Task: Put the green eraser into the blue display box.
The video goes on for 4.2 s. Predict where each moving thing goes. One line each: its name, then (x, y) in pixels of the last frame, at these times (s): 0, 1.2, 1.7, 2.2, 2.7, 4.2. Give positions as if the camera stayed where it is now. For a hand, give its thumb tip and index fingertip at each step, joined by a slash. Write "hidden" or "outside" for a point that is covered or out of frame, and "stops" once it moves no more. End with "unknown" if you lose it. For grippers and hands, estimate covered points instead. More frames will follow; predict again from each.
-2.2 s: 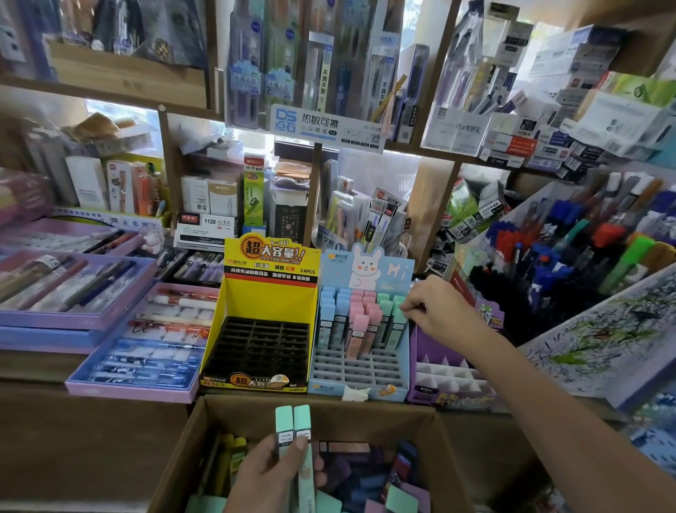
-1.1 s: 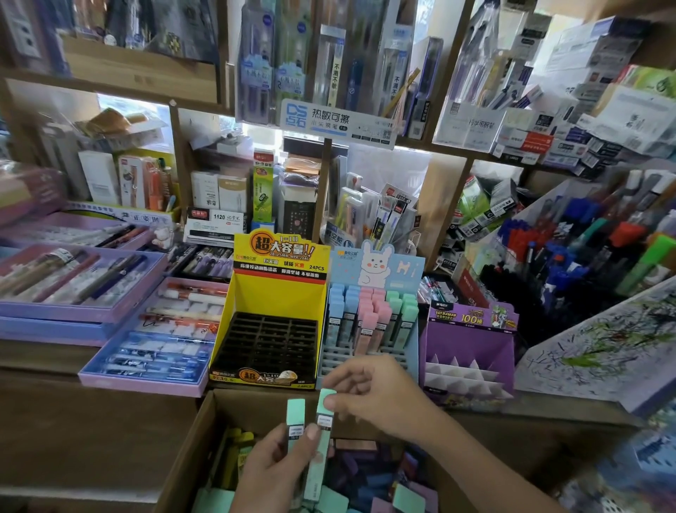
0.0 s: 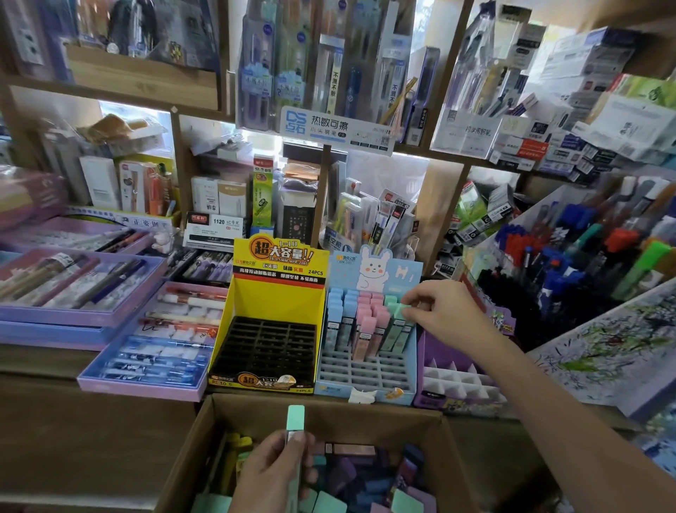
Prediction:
slim green eraser: (294, 455) (296, 452) (323, 407) (381, 350) (398, 335) (412, 335)
left hand: (305, 432)/(317, 446) (308, 437)/(314, 440) (335, 391)/(336, 402) (387, 343)/(390, 349) (402, 332)/(400, 334) (410, 325)/(422, 309)
right hand: (403, 310)/(402, 307) (401, 337)/(401, 333) (375, 477)/(374, 468) (377, 474)/(378, 463) (377, 476)/(376, 463) (377, 476)/(381, 467)

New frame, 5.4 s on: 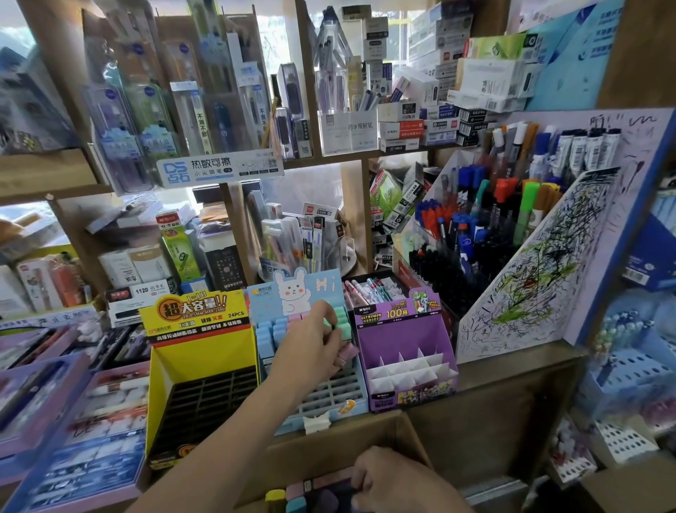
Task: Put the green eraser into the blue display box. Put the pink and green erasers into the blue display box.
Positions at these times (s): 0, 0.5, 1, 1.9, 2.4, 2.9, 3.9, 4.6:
left hand: (339, 327)/(338, 327) (350, 346)/(349, 352) (342, 342)/(343, 339) (296, 347)/(295, 339) (260, 460)/(265, 460) outside outside outside

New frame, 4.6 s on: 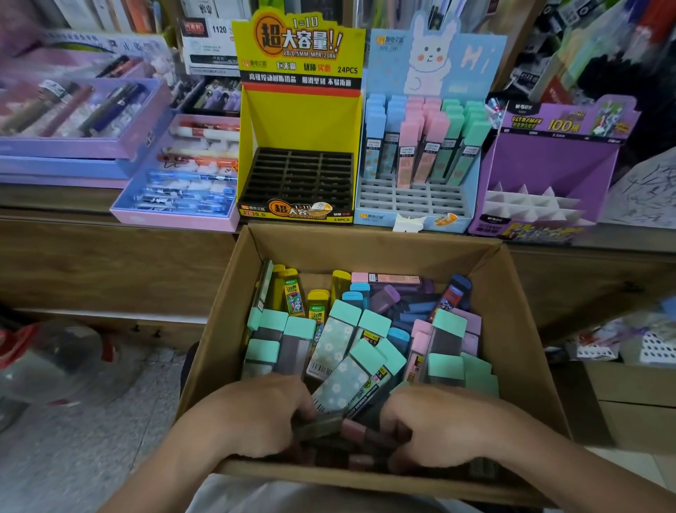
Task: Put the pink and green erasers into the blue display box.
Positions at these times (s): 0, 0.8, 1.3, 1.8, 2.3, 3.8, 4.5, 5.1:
slim pink eraser: hidden hidden (368, 418) (374, 331) (417, 271) (425, 260) (453, 149) (433, 146)
slim pink eraser: (372, 437) (375, 453) (394, 440) (387, 368) (399, 311) (366, 301) (364, 295) (365, 292)
slim green eraser: (317, 427) (315, 451) (321, 451) (334, 388) (348, 297) (344, 276) stops
left hand: (304, 443)/(324, 430) (303, 438)/(323, 439) (308, 440)/(330, 438) (324, 404)/(333, 398) (364, 300)/(362, 320) (365, 285)/(365, 293) (369, 286)/(366, 285) (371, 286)/(363, 286)
right hand: (391, 460)/(400, 448) (390, 461)/(399, 457) (389, 422)/(390, 435) (388, 353)/(371, 350) (401, 307)/(385, 294) (416, 261)/(406, 246) (462, 153)/(460, 146) (448, 147)/(441, 153)

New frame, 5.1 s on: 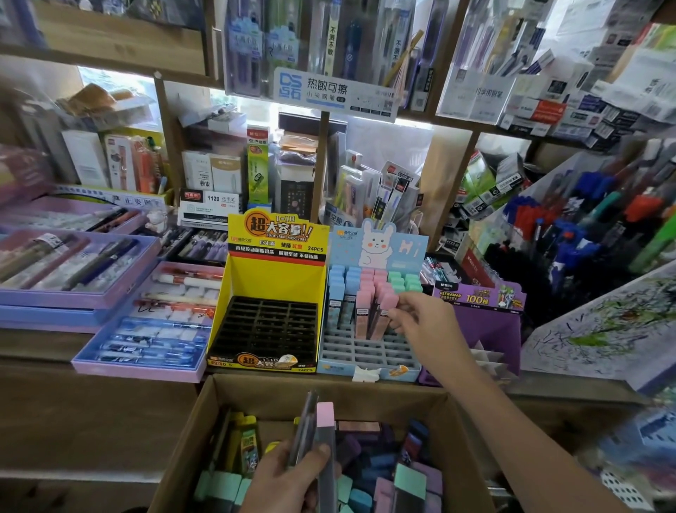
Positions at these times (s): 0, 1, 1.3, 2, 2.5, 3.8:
slim pink eraser: (326, 455) (334, 456) (341, 436) (355, 395) (389, 323) (367, 323)
slim green eraser: (301, 427) (304, 427) (308, 427) (295, 421) (298, 428) (322, 432)
left hand: (332, 447)/(324, 445) (341, 454)/(343, 446) (331, 434)/(339, 441) (318, 433)/(323, 441) (307, 432)/(327, 445) (331, 442)/(330, 418)
right hand: (394, 310)/(389, 315) (338, 416)/(333, 417) (349, 412)/(338, 408) (363, 381)/(360, 368) (396, 320)/(394, 312) (347, 368)/(344, 367)

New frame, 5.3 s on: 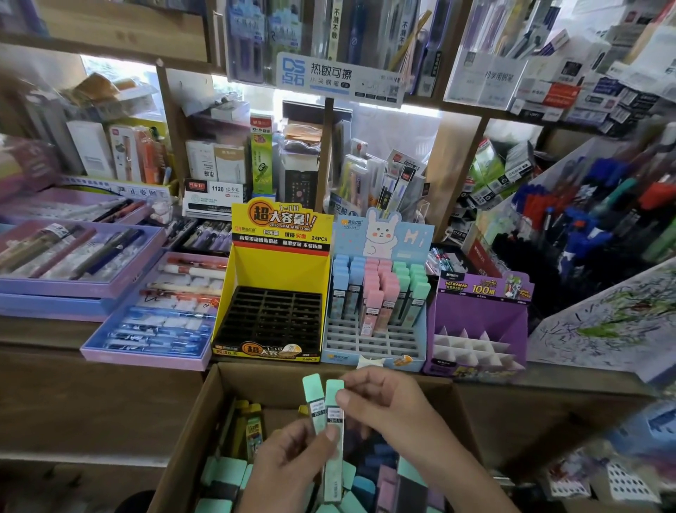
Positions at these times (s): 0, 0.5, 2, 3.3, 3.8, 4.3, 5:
slim green eraser: (334, 439) (396, 349) (402, 303) stops
slim green eraser: (318, 423) (319, 429) (319, 429) (340, 307) (405, 286) (421, 298) (419, 312)
left hand: (338, 437)/(338, 444) (326, 423)/(339, 425) (328, 426)/(336, 426) (349, 312)/(339, 320) (414, 291)/(412, 290) (425, 295)/(416, 294) (431, 298)/(426, 291)
right hand: (336, 396)/(335, 387) (404, 329)/(404, 321) (412, 286)/(409, 277) (383, 432)/(385, 435) (386, 433)/(385, 433) (387, 431)/(385, 430) (387, 429)/(385, 427)

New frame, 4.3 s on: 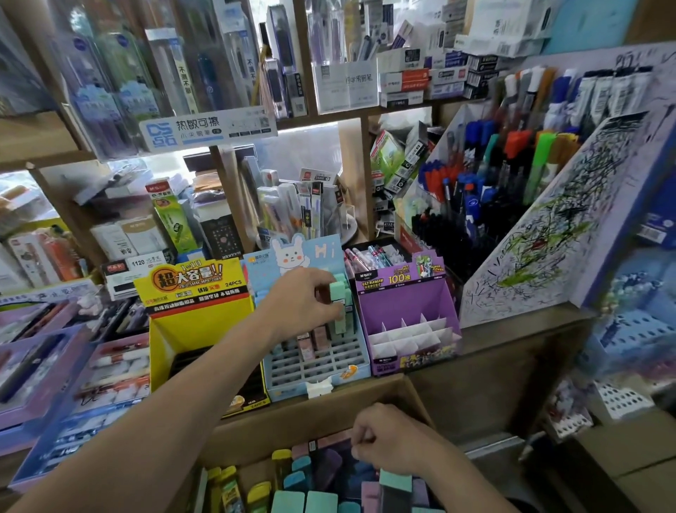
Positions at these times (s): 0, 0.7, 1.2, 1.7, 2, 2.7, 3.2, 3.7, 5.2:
slim green eraser: (339, 308) (344, 321) stops
left hand: (341, 304)/(331, 306) (348, 305)/(343, 298) (352, 296)/(347, 295) (352, 300)/(346, 291) (349, 299)/(344, 292) (272, 451)/(278, 441) outside outside outside
right hand: (353, 446)/(352, 445) (352, 445)/(351, 442) (354, 445)/(352, 443) (354, 447)/(351, 445) (354, 448)/(350, 448) (341, 464)/(339, 465) outside outside outside

